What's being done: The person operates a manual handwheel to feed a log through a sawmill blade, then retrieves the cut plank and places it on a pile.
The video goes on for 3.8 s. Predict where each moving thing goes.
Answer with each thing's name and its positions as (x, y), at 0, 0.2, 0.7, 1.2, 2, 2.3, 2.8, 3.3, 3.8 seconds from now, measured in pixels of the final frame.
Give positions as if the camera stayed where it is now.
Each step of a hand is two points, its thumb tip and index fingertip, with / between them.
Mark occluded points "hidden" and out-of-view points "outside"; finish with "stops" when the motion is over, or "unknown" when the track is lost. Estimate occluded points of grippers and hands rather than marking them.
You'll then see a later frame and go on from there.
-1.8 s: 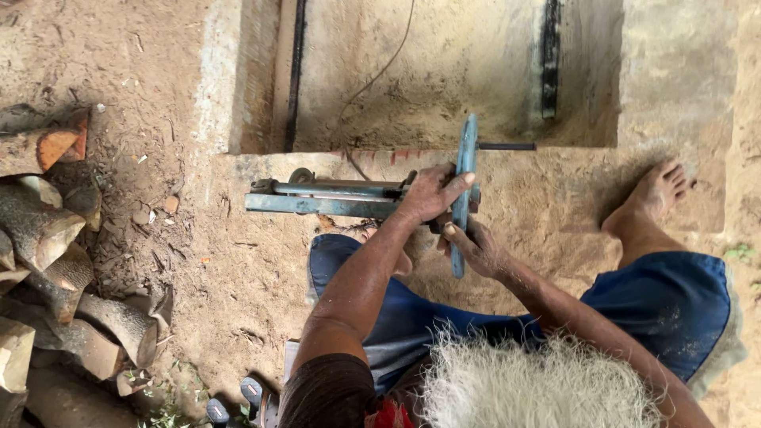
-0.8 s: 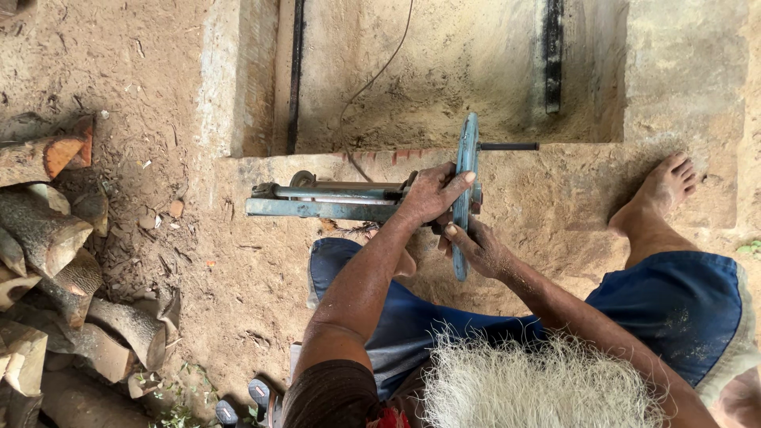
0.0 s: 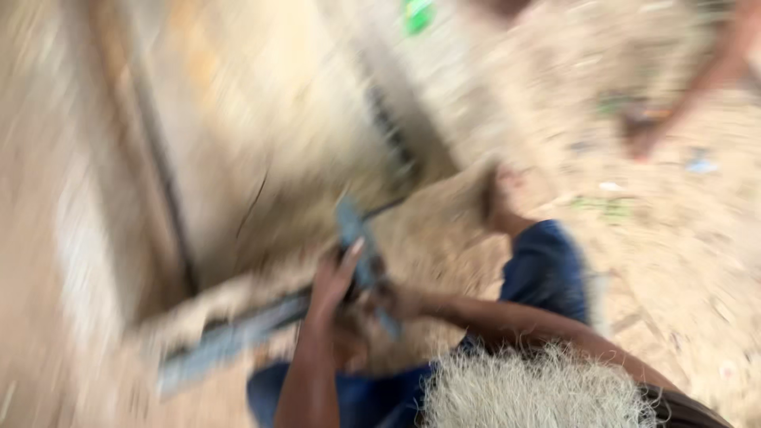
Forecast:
blue metal handwheel with crank: (366, 267) (377, 244) (376, 244) (375, 240) stops
left hand: (363, 235)/(357, 235) (363, 221)/(361, 225) (367, 217)/(362, 220) (369, 215)/(366, 224) (370, 217)/(366, 227) (373, 217)/(367, 220) stops
right hand: (370, 287)/(365, 291) (367, 270)/(364, 275) (372, 259)/(365, 263) stops

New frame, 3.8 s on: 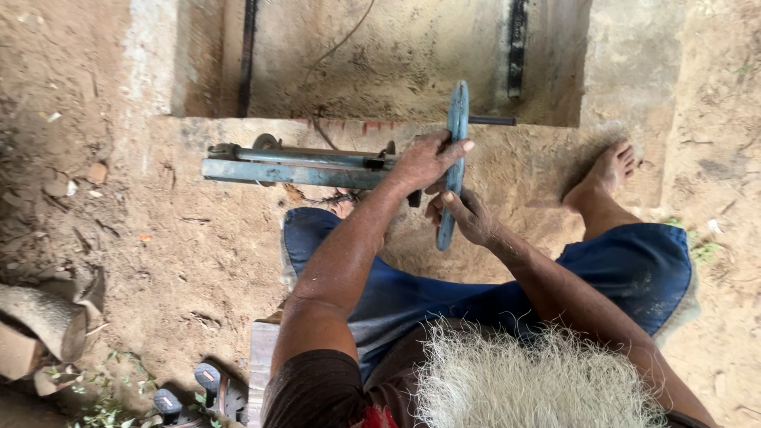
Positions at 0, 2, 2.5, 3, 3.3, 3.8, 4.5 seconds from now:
blue metal handwheel with crank: (453, 165) (483, 165) (461, 163) (472, 159) (467, 175) (450, 158) (453, 164)
right hand: (448, 193)/(430, 192) (507, 140)/(509, 122) (496, 151)/(508, 135) (439, 216)/(442, 209) (485, 117)/(495, 107) (489, 163)/(490, 157) (513, 124)/(516, 120)

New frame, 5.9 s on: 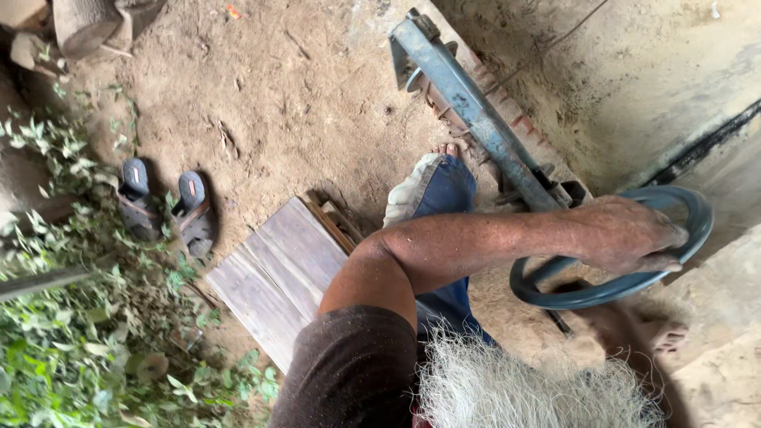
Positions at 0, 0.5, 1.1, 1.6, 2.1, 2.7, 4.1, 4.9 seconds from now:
blue metal handwheel with crank: (612, 247) (609, 254) (613, 252) (608, 255) (608, 255) (597, 256) (619, 250) (615, 253)
left hand: (672, 268)/(662, 248) (671, 273)/(662, 252) (656, 278)/(648, 259) (666, 281)/(652, 263) (654, 281)/(637, 262) (660, 281)/(639, 262) (664, 270)/(654, 248) (664, 289)/(650, 268)
right hand: (585, 287)/(575, 278) (618, 297)/(609, 287) (577, 310)/(572, 283) (599, 308)/(592, 286) (648, 297)/(645, 279) (617, 227)/(622, 226) (665, 265)/(666, 259) (644, 291)/(646, 286)

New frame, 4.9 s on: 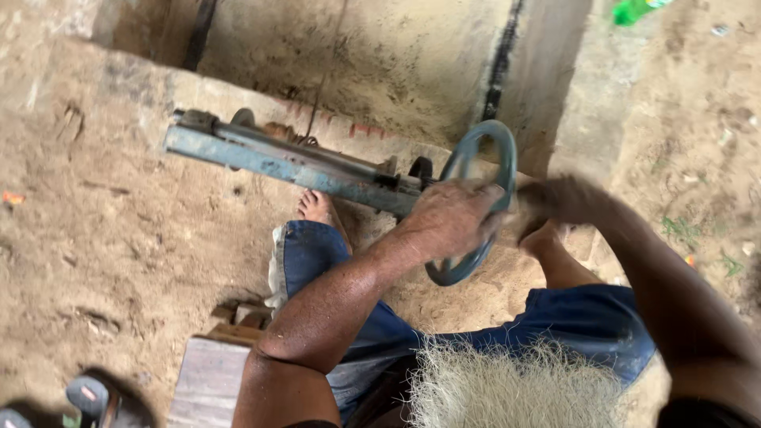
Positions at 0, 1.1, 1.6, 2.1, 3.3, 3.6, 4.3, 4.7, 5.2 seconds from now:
left hand: (505, 223)/(490, 209) (493, 221)/(477, 212) (505, 236)/(484, 224) (513, 245)/(493, 232) (511, 249)/(488, 235) (507, 249)/(488, 229) (501, 252)/(487, 232) (512, 260)/(491, 241) (515, 264)/(501, 241)
right hand: (516, 208)/(518, 200) (456, 170)/(451, 155) (463, 203)/(459, 192) (488, 249)/(481, 242) (509, 181)/(518, 138) (518, 160)/(521, 157) (469, 175)/(468, 169) (478, 253)/(474, 247) (529, 186)/(525, 180)

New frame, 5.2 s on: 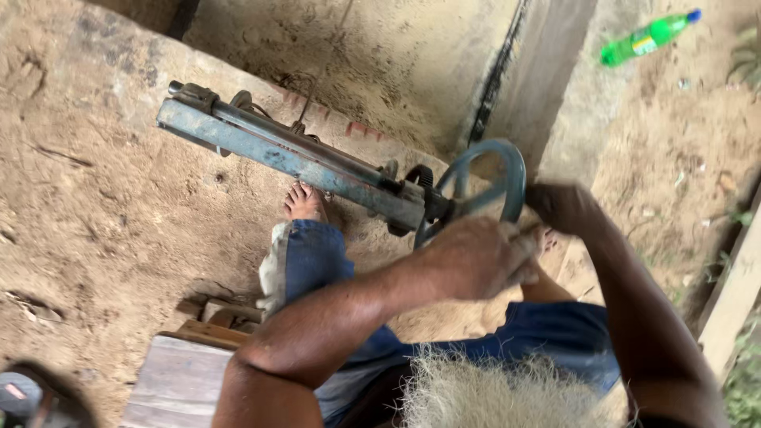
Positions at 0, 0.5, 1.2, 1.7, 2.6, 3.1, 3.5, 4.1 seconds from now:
blue metal handwheel with crank: (473, 212) (475, 196) (475, 206) (474, 206) (474, 206) (476, 209) (483, 207) (476, 204)
left hand: (529, 276)/(512, 252) (513, 262)/(495, 235) (515, 276)/(497, 249) (524, 276)/(508, 246) (531, 289)/(516, 257) (517, 270)/(501, 241) (533, 256)/(512, 234) (508, 255)/(493, 237)
right hand: (528, 199)/(524, 192) (464, 204)/(462, 195) (486, 254)/(482, 251) (520, 186)/(516, 179) (506, 247)/(501, 235) (489, 166)/(490, 164) (529, 218)/(531, 214) (456, 179)/(461, 174)

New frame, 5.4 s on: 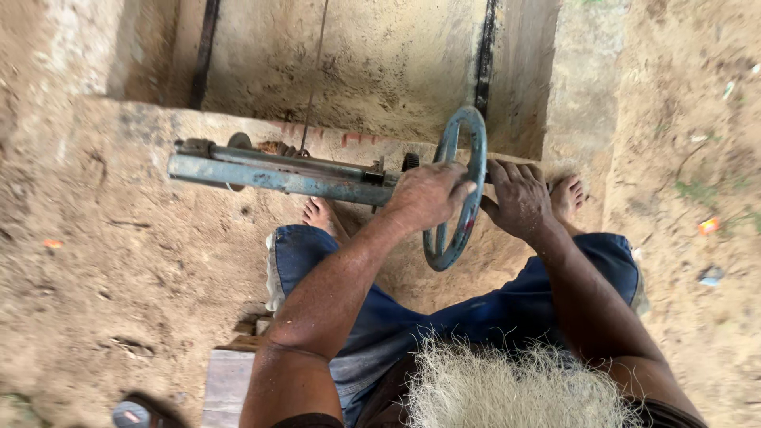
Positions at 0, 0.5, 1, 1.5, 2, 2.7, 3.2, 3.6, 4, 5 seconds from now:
left hand: (471, 189)/(461, 178) (472, 160)/(456, 148) (474, 154)/(453, 138) (469, 156)/(451, 141) (459, 159)/(444, 146) (470, 168)/(452, 162) (469, 167)/(452, 166) (470, 167)/(454, 166) (469, 170)/(454, 165) (470, 174)/(451, 172)
right hand: (478, 198)/(489, 160) (481, 190)/(496, 147) (465, 222)/(496, 161) (461, 215)/(482, 161) (464, 177)/(453, 175) (453, 214)/(447, 207) (451, 216)/(448, 211) (450, 221)/(448, 203) (451, 240)/(453, 201) (449, 241)/(448, 210)

